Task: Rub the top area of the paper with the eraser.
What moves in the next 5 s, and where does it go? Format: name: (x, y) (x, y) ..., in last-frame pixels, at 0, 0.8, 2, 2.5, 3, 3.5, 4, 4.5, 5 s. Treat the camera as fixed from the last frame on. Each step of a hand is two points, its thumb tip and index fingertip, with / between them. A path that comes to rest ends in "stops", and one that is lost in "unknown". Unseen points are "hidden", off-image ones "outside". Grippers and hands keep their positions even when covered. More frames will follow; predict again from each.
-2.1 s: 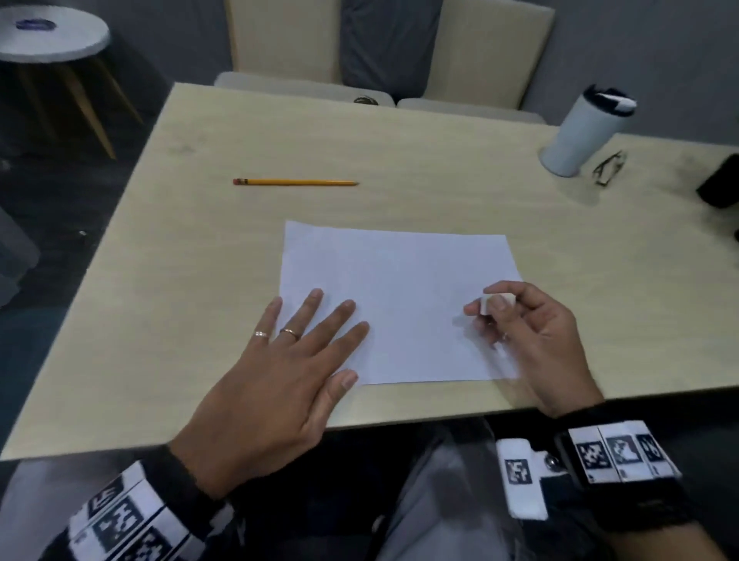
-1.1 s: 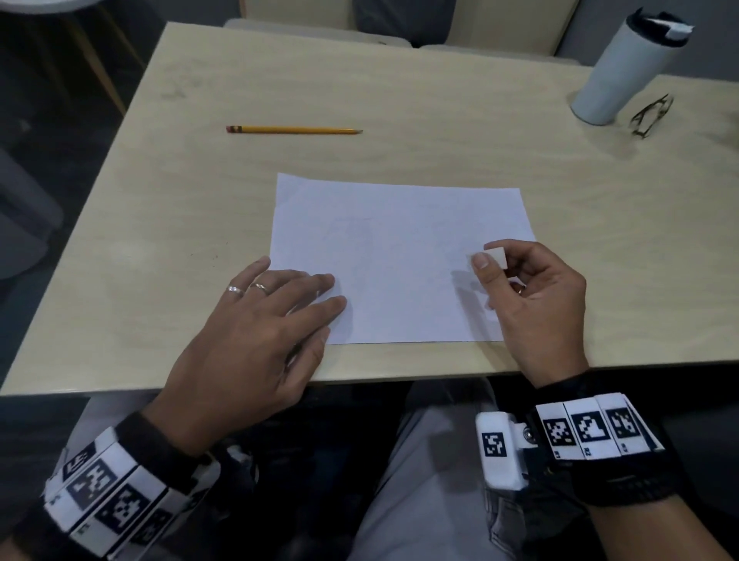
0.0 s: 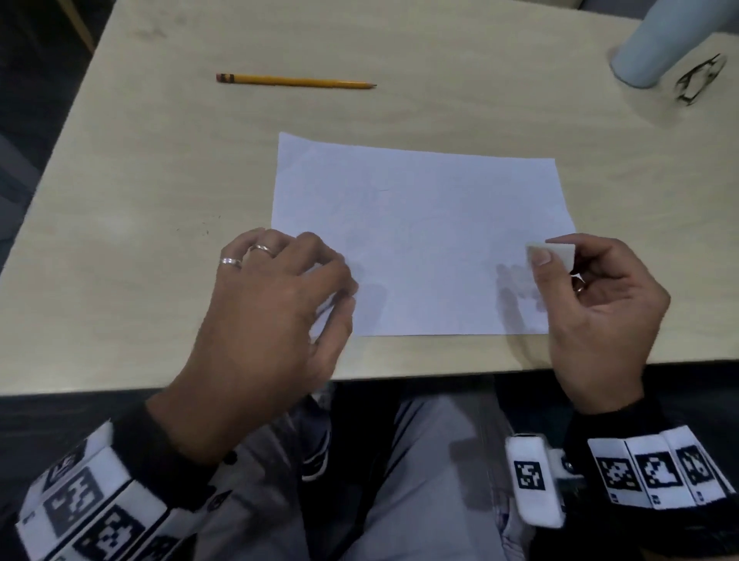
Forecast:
white eraser: (557, 257) (508, 308) (534, 306) (511, 295) (544, 280) (577, 264) (578, 262) (572, 261) (571, 263)
left hand: (344, 299)/(345, 296) (416, 300)/(421, 242) (416, 300)/(421, 240) (415, 301)/(421, 240) (415, 302)/(420, 241) (428, 296)/(423, 232) (488, 316)/(436, 235) (332, 283)/(277, 203) (393, 284)/(345, 202)
right hand: (545, 249)/(552, 249) (489, 314)/(496, 324) (513, 315)/(521, 326) (493, 306)/(495, 310) (523, 286)/(527, 298) (561, 252)/(557, 255) (563, 252)/(562, 259) (554, 255)/(554, 261) (552, 255)/(554, 261)

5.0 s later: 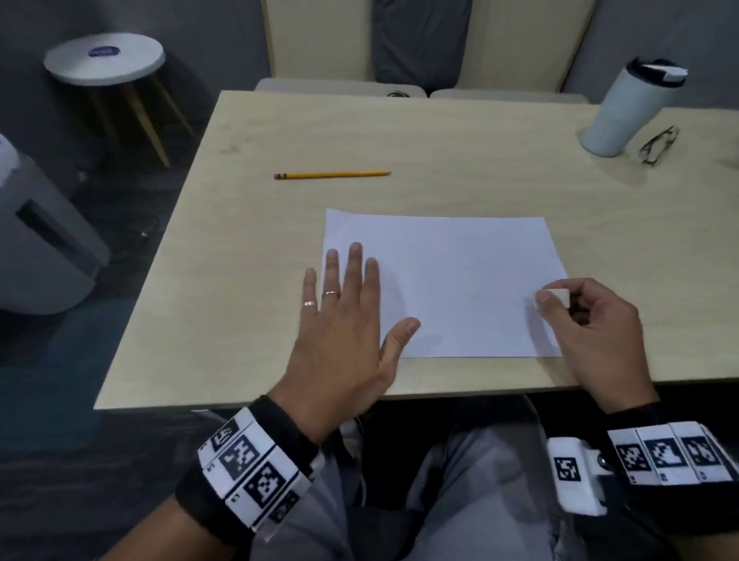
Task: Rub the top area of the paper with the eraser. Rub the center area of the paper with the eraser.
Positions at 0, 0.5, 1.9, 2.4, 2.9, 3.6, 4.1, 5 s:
white eraser: (557, 298) (551, 324) (517, 304) (531, 300) (513, 323) (540, 310) (539, 313) (506, 335)
white sheet of paper: (442, 282) (423, 282) (411, 278) stops
left hand: (411, 318)/(372, 260) (448, 336)/(450, 307) (465, 339)/(457, 289) (466, 338)/(460, 287) (465, 339)/(459, 288) (466, 340)/(460, 288) (466, 339)/(462, 287) (468, 325)/(461, 280)
right hand: (541, 293)/(543, 298) (534, 330)/(539, 332) (504, 310)/(515, 327) (518, 306)/(528, 322) (500, 331)/(511, 348) (525, 316)/(533, 330) (525, 320)/(528, 331) (493, 341)/(496, 335)

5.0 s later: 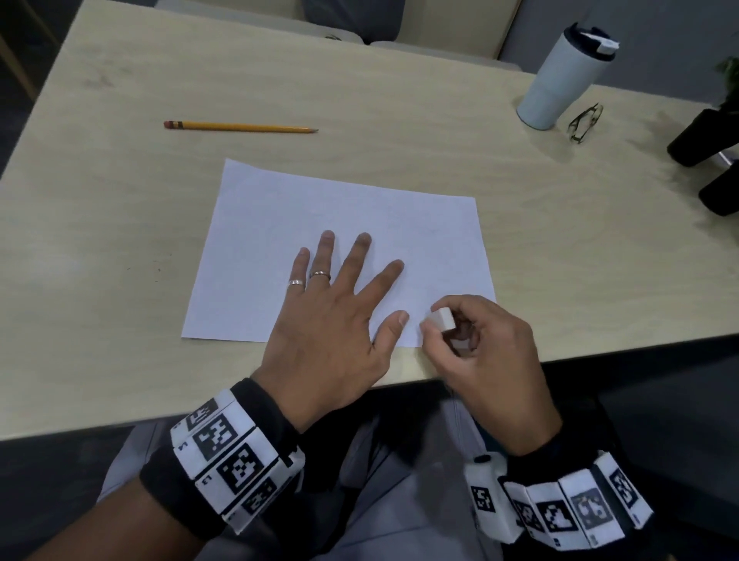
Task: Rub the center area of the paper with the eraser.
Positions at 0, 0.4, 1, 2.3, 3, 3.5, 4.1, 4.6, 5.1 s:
white eraser: (440, 320) (428, 333) (468, 323) (454, 299) (482, 280) stops
white sheet of paper: (348, 260) (348, 260) (348, 260) (348, 260) (360, 246) (401, 211) stops
left hand: (401, 311)/(394, 260) (392, 315)/(382, 262) (390, 315)/(378, 260) (392, 316)/(380, 259) (377, 294)/(369, 238) (452, 363)/(421, 287) (405, 308)/(327, 248) (406, 300)/(341, 238) (384, 338)/(365, 269)
right hand: (426, 327)/(429, 321) (416, 335)/(417, 332) (452, 329)/(454, 336) (438, 305)/(443, 314) (473, 285)/(467, 282) (485, 285)/(473, 280) (475, 280)/(468, 270) stops

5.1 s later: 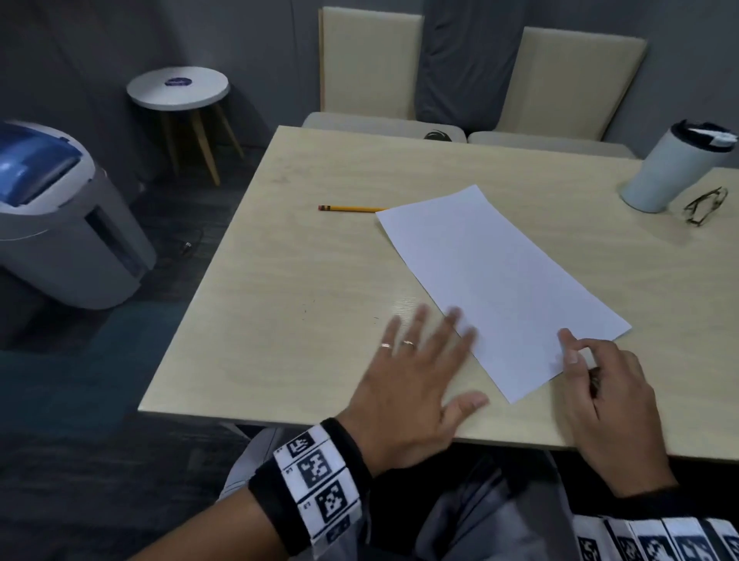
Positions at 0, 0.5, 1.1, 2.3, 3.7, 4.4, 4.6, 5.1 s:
white eraser: (583, 359) (586, 359) (577, 367) (581, 365) (601, 345) (603, 340) (567, 355) (574, 339)
white sheet of paper: (497, 285) (497, 285) (497, 285) (497, 285) (457, 334) stops
left hand: (479, 394)/(464, 330) (515, 384)/(507, 329) (457, 383)/(431, 315) (481, 392)/(482, 343) (495, 400)/(507, 360) (501, 401)/(513, 354) stops
right hand: (576, 358)/(566, 341) (578, 359)/(564, 338) (570, 366)/(559, 350) (577, 373)/(576, 374) (593, 355)/(594, 353) (595, 346)/(598, 361) (559, 363)/(569, 379) (567, 346)/(575, 359)

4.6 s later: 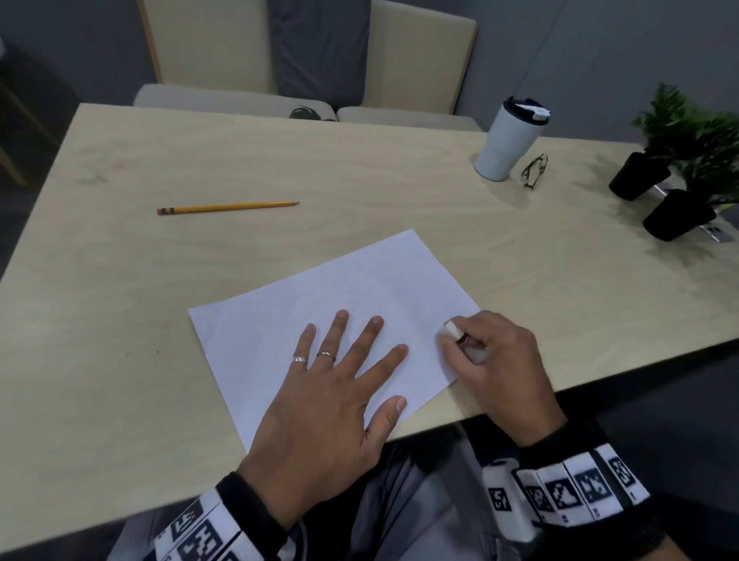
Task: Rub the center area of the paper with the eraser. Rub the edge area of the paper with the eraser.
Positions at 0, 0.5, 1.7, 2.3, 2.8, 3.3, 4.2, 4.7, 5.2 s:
white eraser: (451, 331) (455, 313) (477, 328) (479, 334) (490, 332) (507, 321) (478, 302) stops
white sheet of paper: (348, 333) (348, 333) (348, 333) (348, 333) (348, 333) (348, 333) (348, 333) (348, 333) (359, 308)
left hand: (399, 396)/(404, 343) (400, 398)/(404, 344) (402, 399)/(405, 345) (400, 400)/(403, 347) (402, 402)/(404, 347) (402, 402)/(404, 347) (401, 403)/(403, 348) (404, 403)/(404, 347) (373, 424)/(396, 376)
right hand: (446, 339)/(456, 353) (450, 321)/(458, 332) (469, 342)/(479, 355) (471, 346)/(474, 359) (484, 344)/(485, 354) (502, 330)/(505, 340) (471, 310)/(476, 324) (474, 313)/(474, 323) (475, 315)/(471, 306)

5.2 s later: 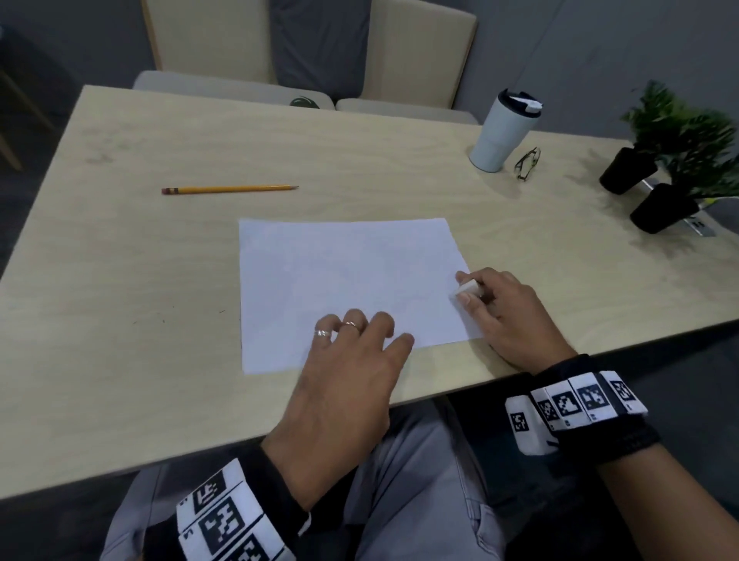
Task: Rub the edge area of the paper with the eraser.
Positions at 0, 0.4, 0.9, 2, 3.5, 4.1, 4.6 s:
white eraser: (469, 289) (472, 300) (446, 302) (409, 356) (412, 359) (422, 341) (423, 341)
white sheet of paper: (354, 287) (374, 265) (362, 262) stops
left hand: (366, 393)/(389, 350) (380, 359)/(351, 318) (381, 394)/(383, 361) (349, 407)/(364, 328) (356, 409)/(367, 327) (354, 405)/(393, 352) (356, 398)/(395, 374)
right hand: (465, 296)/(461, 288) (469, 304)/(466, 299) (435, 307)/(438, 302) (418, 361)/(400, 350) (428, 364)/(406, 354) (414, 348)/(417, 331) (412, 351)/(411, 348)

